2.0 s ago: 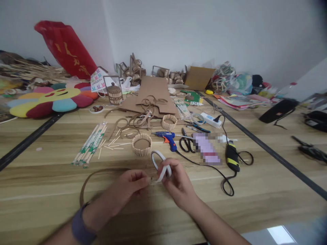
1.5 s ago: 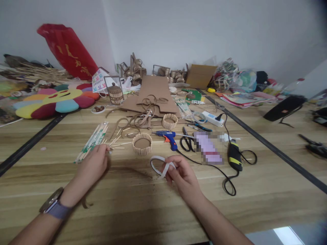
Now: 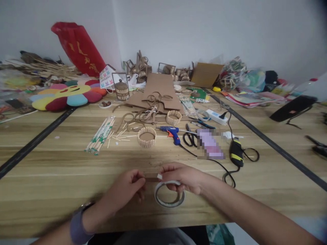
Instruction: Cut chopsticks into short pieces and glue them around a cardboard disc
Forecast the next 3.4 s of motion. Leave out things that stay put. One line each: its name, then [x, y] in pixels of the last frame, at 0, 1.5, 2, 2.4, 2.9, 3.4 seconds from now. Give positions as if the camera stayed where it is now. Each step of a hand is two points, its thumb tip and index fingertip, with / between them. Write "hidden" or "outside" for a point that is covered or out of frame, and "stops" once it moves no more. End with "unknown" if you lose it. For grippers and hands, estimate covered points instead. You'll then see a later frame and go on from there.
roll of white double-sided tape: [169, 193] [162, 197] stops
long thin cardboard strip: [152, 179] [190, 168] [185, 166] stops
left hand: [149, 179]/[144, 183] [130, 203]/[141, 194] [134, 206]/[141, 196] [130, 197]/[137, 199] [139, 182]/[142, 188] unknown
right hand: [158, 179]/[161, 178] [147, 184]/[153, 187] [146, 185]/[151, 186] stops

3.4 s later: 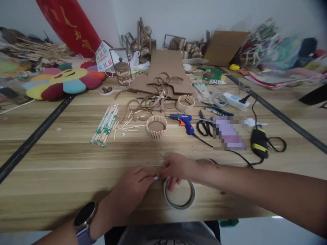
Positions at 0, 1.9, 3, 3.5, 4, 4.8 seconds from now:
roll of white double-sided tape: [179, 193] [180, 192] [185, 187] [184, 183] [184, 184] [191, 190]
long thin cardboard strip: [203, 161] [203, 160] [224, 188] [223, 186] stops
right hand: [159, 178]/[165, 183] [160, 178]/[166, 183] [168, 175]/[171, 181] [166, 176]/[172, 179] [165, 177]/[173, 180] [169, 173]/[173, 182]

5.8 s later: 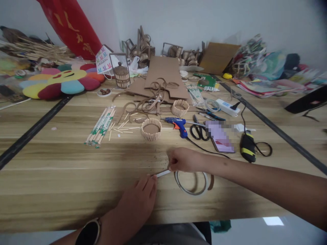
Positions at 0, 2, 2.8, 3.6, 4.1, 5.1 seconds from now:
roll of white double-sided tape: [191, 180] [193, 179] [192, 179] [192, 181] [189, 189] [208, 187]
long thin cardboard strip: [211, 181] [211, 180] [211, 181] [167, 171] [168, 175] [175, 174]
right hand: [170, 170]/[173, 171] [171, 167]/[172, 165] [170, 167]/[173, 166] [175, 168]/[173, 169] [173, 172]/[172, 178] [184, 175]/[189, 177]

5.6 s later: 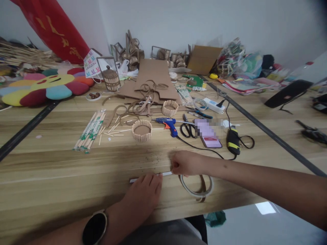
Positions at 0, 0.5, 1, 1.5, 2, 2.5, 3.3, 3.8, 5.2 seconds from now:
roll of white double-sided tape: [197, 183] [198, 183] [194, 179] [199, 180] [202, 182] [203, 183] [203, 182] [198, 177] [191, 178]
long thin cardboard strip: [167, 174] [167, 174] [142, 178] [172, 171] [175, 172] [176, 173] [177, 173] [164, 170] [159, 175]
left hand: [154, 185]/[160, 177] [154, 185]/[161, 177] [159, 185]/[163, 180] [160, 184]/[165, 182] [160, 183]/[170, 175] [161, 185]/[168, 179] [165, 182]/[171, 176] [146, 174]/[147, 177] [138, 179]/[134, 189]
right hand: [176, 172]/[180, 178] [176, 172]/[176, 173] [176, 173]/[176, 175] [178, 169]/[184, 175] [183, 173]/[189, 177] [186, 174]/[191, 178] [187, 174]/[188, 179] [185, 167]/[183, 169] [179, 170]/[183, 170]

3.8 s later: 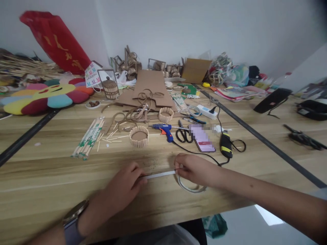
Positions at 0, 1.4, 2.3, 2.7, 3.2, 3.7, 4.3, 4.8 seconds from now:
roll of white double-sided tape: [192, 180] [186, 181] [193, 181] [193, 181] [193, 181] [196, 182] [192, 146] [172, 147]
long thin cardboard strip: [160, 175] [156, 179] [156, 182] [154, 183] [121, 195] [159, 179] [149, 141] [150, 135]
left hand: [142, 179]/[144, 182] [135, 184]/[131, 195] [134, 186]/[130, 199] [134, 186]/[130, 199] [164, 197]/[168, 183] [136, 188]/[146, 184] [119, 149]/[117, 154] [126, 140]/[129, 133]
right hand: [180, 171]/[178, 173] [175, 174]/[179, 175] [179, 176]/[178, 176] [179, 175]/[177, 173] [178, 175]/[175, 172] [184, 172]/[181, 175] [181, 138]/[181, 142] [154, 144]/[156, 140]

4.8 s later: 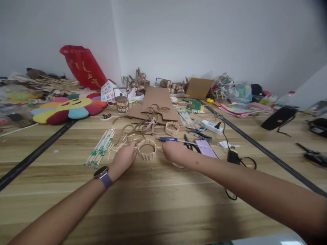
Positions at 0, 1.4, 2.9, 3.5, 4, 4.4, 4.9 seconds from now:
roll of white double-sided tape: [179, 161] [205, 179] [199, 205] [198, 204] [198, 204] [197, 202] [211, 165]
long thin cardboard strip: [157, 148] [119, 183] [163, 200] [163, 200] [171, 196] [108, 218] [157, 171]
left hand: [135, 151]/[138, 145] [175, 173]/[172, 178] [154, 201]/[148, 212] [154, 201]/[149, 213] [169, 218]/[177, 202] [146, 213]/[151, 209] [122, 185]/[115, 194]
right hand: [161, 156]/[163, 153] [192, 173]/[181, 181] [178, 195]/[178, 195] [179, 192]/[179, 193] [178, 194]/[179, 193] [180, 196]/[178, 198] [199, 158]/[201, 164]

